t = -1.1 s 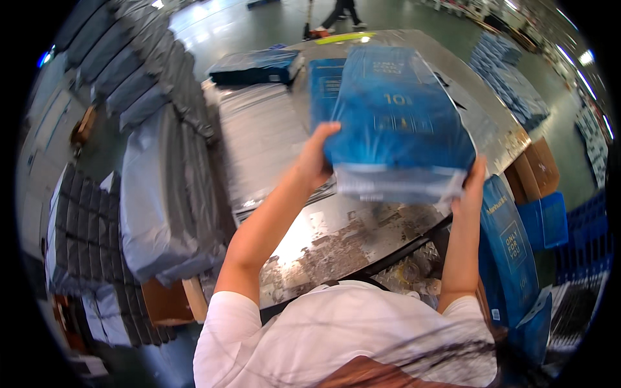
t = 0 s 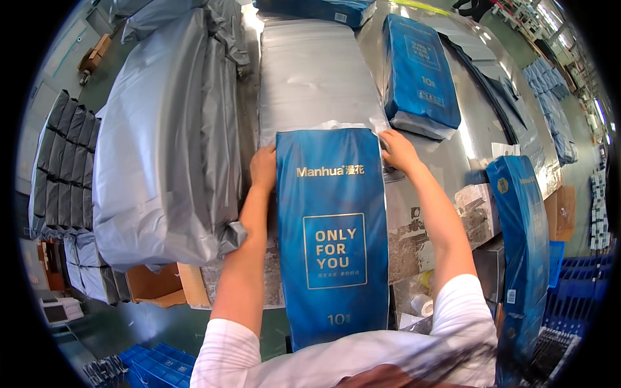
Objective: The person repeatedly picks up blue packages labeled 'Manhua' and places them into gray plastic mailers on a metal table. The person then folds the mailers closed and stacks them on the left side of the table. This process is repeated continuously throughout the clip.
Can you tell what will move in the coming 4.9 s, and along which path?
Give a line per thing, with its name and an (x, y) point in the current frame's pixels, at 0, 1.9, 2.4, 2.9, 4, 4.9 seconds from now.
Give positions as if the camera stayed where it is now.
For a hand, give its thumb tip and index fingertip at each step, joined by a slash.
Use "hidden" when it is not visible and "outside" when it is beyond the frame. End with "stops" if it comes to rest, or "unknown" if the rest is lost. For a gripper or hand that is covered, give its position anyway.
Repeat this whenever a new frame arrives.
blue Manhua package: (332, 238) (350, 289) hidden hidden hidden hidden
gray plastic mailer: (315, 82) (336, 180) (332, 124) (335, 130) (328, 132) (323, 144)
left hand: (275, 154)/(277, 154) (296, 290)/(293, 289) (290, 260)/(284, 262) (299, 241)/(298, 248) (289, 228)/(307, 222) (283, 225)/(281, 235)
right hand: (386, 148)/(382, 139) (397, 270)/(399, 267) (407, 229)/(411, 229) (344, 240)/(350, 238) (418, 212)/(401, 204) (385, 205)/(387, 213)

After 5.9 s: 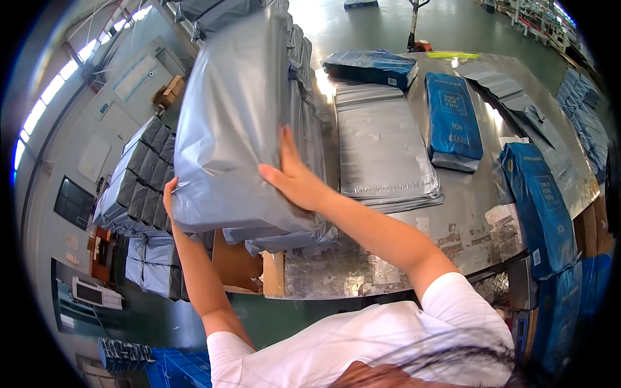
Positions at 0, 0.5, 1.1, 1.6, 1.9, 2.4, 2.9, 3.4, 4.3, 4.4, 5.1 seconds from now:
gray plastic mailer: (243, 131) (246, 157) stops
blue Manhua package: (539, 209) (539, 209) (525, 198) (497, 191) (520, 171) (504, 134) (396, 219) (394, 247) (393, 248) (394, 253) hidden
gray plastic mailer: (383, 144) (383, 144) (383, 144) (383, 144) (383, 144) (383, 144) (383, 144) (377, 132) (382, 138) (382, 150) (395, 175)
left hand: (179, 180)/(197, 174) (253, 267)/(256, 270) (423, 244)/(420, 247) (475, 183)/(480, 191) (504, 144)/(503, 154) (477, 100)/(479, 108) (376, 263)/(367, 242) (348, 194)/(349, 185) (350, 196)/(347, 195) (354, 224)/(350, 225) (366, 256)/(359, 258)
right hand: (268, 168)/(285, 132) (460, 213)/(463, 205) (551, 224)/(561, 220) (520, 213)/(510, 210) (554, 167)/(542, 164) (557, 132)/(545, 114) (430, 243)/(431, 233) (433, 191)/(428, 187) (425, 192)/(426, 191) (428, 221)/(430, 221) (447, 247)/(451, 248)

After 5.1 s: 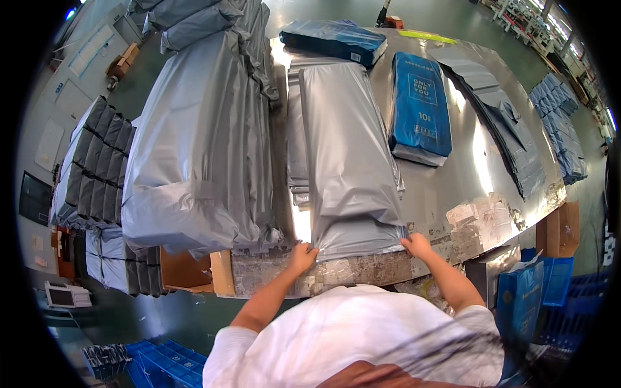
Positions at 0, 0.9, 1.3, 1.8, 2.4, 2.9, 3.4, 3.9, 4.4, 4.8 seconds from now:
gray plastic mailer: (349, 163) (348, 172) (347, 170) (347, 172) (353, 182) (347, 195) (351, 197) (158, 156) (157, 145) (200, 88)
blue Manhua package: (521, 306) (521, 306) (521, 306) (521, 306) (521, 306) (521, 306) (521, 306) (521, 306) (521, 306) (508, 214)
left hand: (317, 251)/(309, 253) (317, 260)/(319, 265) (316, 263)/(320, 267) (304, 270)/(307, 270) (302, 256)/(304, 253) (307, 261)/(306, 266) (318, 250)/(307, 223) (83, 241)/(93, 207) (136, 194)/(134, 191) (278, 286)/(276, 288)
right hand: (403, 244)/(408, 244) (338, 264)/(339, 259) (371, 272)/(373, 268) (420, 305)/(417, 301) (409, 242)/(411, 240) (392, 252)/(395, 257) (396, 247)/(387, 238) (244, 181)/(230, 150) (225, 231)/(220, 190) (511, 232)/(520, 236)

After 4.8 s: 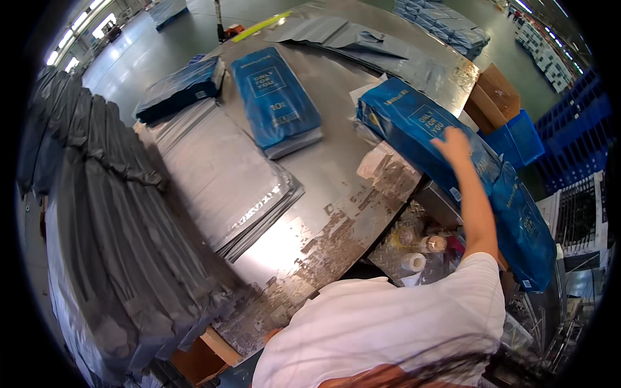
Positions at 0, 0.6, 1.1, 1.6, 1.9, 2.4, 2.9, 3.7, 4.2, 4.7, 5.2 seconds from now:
blue Manhua package: (427, 131) (414, 124) (368, 108) (395, 86) (378, 130) (268, 224) (277, 259) (252, 261) (251, 261) (264, 267) hidden
gray plastic mailer: (223, 175) (223, 175) (223, 175) (223, 175) (223, 175) (223, 175) (223, 175) (217, 173) (216, 171) (210, 166) (263, 228)
left hand: (272, 326)/(272, 329) (327, 229)/(327, 227) (327, 157)/(336, 158) (337, 103)/(347, 115) (352, 163)/(334, 138) (271, 276)/(249, 254) (225, 235)/(222, 228) (219, 219)/(220, 216) (212, 213)/(214, 215) (224, 237)/(223, 238) (300, 326)/(297, 324)
right hand: (439, 147)/(451, 144) (446, 153)/(456, 129) (403, 146)/(392, 146) (448, 108)/(423, 112) (407, 140)/(380, 143) (319, 219)/(309, 216) (333, 254)/(326, 242) (270, 172)/(266, 163) (269, 163)/(270, 159) (288, 183)/(290, 183) (366, 274)/(366, 272)

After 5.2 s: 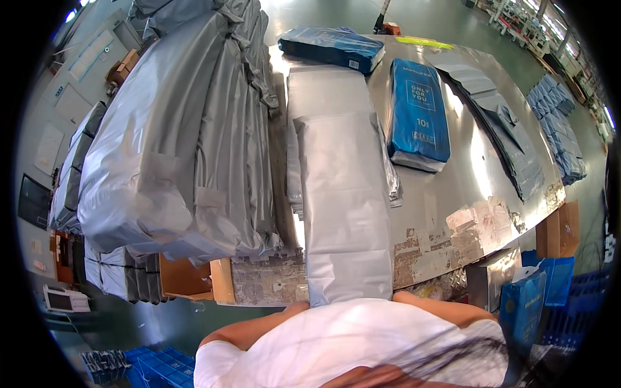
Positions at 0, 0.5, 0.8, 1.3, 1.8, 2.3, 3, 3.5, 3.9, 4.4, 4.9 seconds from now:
gray plastic mailer: (344, 209) (345, 173) (346, 176) (350, 182) (348, 183) (344, 188) (355, 180) (82, 123) (130, 119) (167, 73) (167, 73)
blue Manhua package: (523, 312) (523, 312) (523, 312) (523, 312) (523, 312) (523, 312) (523, 312) (523, 312) (523, 312) (525, 323) (524, 297)
left hand: (309, 308)/(307, 305) (313, 270)/(305, 277) (313, 274)/(315, 278) (296, 281)/(300, 279) (298, 259)/(302, 254) (306, 254)/(304, 260) (325, 277)/(301, 226) unknown
right hand: (394, 300)/(394, 299) (410, 287)/(412, 286) (332, 270)/(336, 267) (427, 314)/(425, 308) (409, 244)/(409, 242) (390, 249)/(393, 255) (417, 250)/(397, 236) (56, 121)/(105, 51) (183, 198)/(183, 156) (512, 267)/(523, 261) (508, 277)/(508, 280)

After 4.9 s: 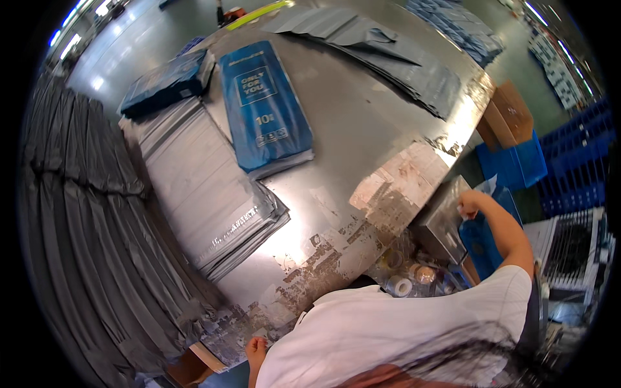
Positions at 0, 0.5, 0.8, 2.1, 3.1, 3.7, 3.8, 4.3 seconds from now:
blue Manhua package: (490, 238) (392, 141) (340, 110) (353, 172) (262, 290) (274, 279) stops
gray plastic mailer: (204, 184) (204, 184) (204, 184) (204, 184) (204, 184) (193, 173) stops
left hand: (262, 338)/(266, 342) (278, 222)/(277, 223) (310, 175)/(312, 172) (327, 241)/(304, 193) (198, 254)/(194, 246) (196, 237)/(198, 237) (193, 237)/(194, 235) (194, 253)/(193, 252)
right hand: (462, 212)/(464, 214) (411, 51)/(410, 56) (420, 129)/(412, 130) (394, 186)/(371, 180) (318, 296)/(301, 276) (251, 189)/(254, 184) (247, 188)/(251, 184) (262, 200)/(263, 197)

